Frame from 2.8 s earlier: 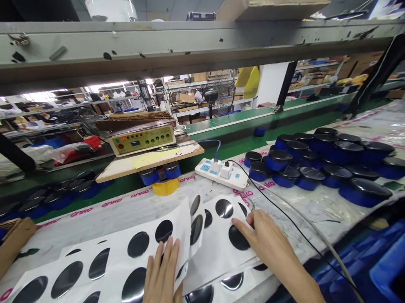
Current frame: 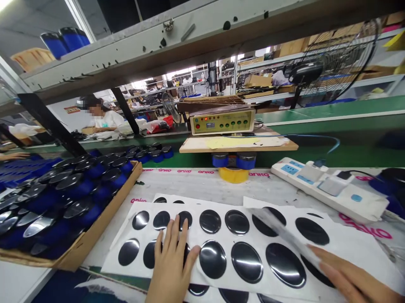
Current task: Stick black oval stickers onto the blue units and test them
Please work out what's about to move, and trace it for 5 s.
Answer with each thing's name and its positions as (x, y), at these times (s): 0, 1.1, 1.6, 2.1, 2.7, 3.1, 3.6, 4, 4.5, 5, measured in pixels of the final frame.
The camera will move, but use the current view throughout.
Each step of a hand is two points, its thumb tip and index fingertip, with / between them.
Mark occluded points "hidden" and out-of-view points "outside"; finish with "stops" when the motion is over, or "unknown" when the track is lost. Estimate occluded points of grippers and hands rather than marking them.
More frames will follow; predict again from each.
short white sheet of black oval stickers: hidden hidden hidden (228, 256) (239, 243) stops
thin black sticker trim rings: hidden hidden hidden hidden hidden hidden (335, 292) (303, 262) (275, 236) (274, 249)

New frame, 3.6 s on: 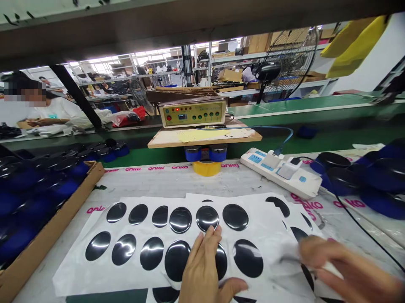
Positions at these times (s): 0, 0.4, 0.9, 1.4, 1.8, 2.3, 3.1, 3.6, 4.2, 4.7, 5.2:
short white sheet of black oval stickers: (212, 239) (212, 239) (212, 239) (212, 239) (212, 239) (212, 239) (211, 249) (208, 249) (208, 247) (208, 247) (217, 245)
thin black sticker trim rings: (286, 265) (263, 244) (241, 224) (241, 235) (244, 231) (246, 232) (223, 239) hidden hidden hidden hidden

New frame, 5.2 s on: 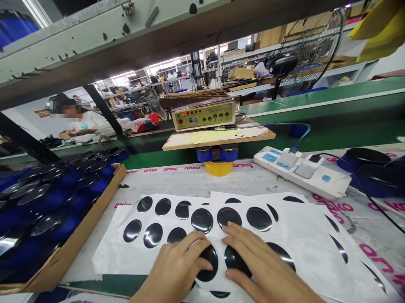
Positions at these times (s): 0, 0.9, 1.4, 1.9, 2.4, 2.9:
short white sheet of black oval stickers: (231, 242) (204, 244) (215, 246) stops
thin black sticker trim rings: hidden (144, 253) (194, 235) (227, 223) (162, 215) (201, 230)
left hand: (206, 255)/(213, 246) (160, 242)/(156, 245) (237, 218)/(242, 213) (222, 219)/(231, 218) (180, 203)/(170, 215) (205, 226)/(216, 222)
right hand: (232, 266)/(222, 240) (236, 245)/(227, 227) (245, 233)/(240, 212) (244, 233)/(241, 213) (245, 234)/(242, 215) (223, 247)/(214, 225)

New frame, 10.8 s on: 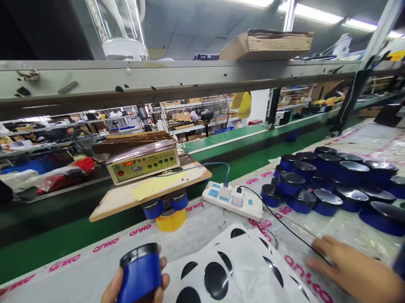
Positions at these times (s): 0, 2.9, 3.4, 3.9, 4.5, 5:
blue unit with black top: hidden (140, 253) (142, 245) (178, 257) (177, 279) (178, 281)
black test cable: (288, 227) hidden (212, 230) (263, 220) (261, 219) (260, 221)

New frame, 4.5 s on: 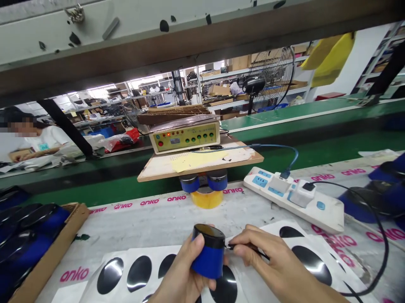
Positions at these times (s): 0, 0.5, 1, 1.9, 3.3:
blue unit with black top: (208, 251) (210, 255) (214, 240) (214, 243) (180, 223)
black test cable: (385, 248) (381, 251) (379, 242) (359, 203) outside
left hand: (203, 230)/(216, 233) (220, 247)/(212, 230) (211, 253)/(215, 235) (204, 257)/(219, 257) (219, 253)/(222, 244)
right hand: (234, 242)/(229, 253) (236, 251)/(232, 262) (232, 252)/(225, 256) (235, 258)/(225, 255) (389, 183)/outside

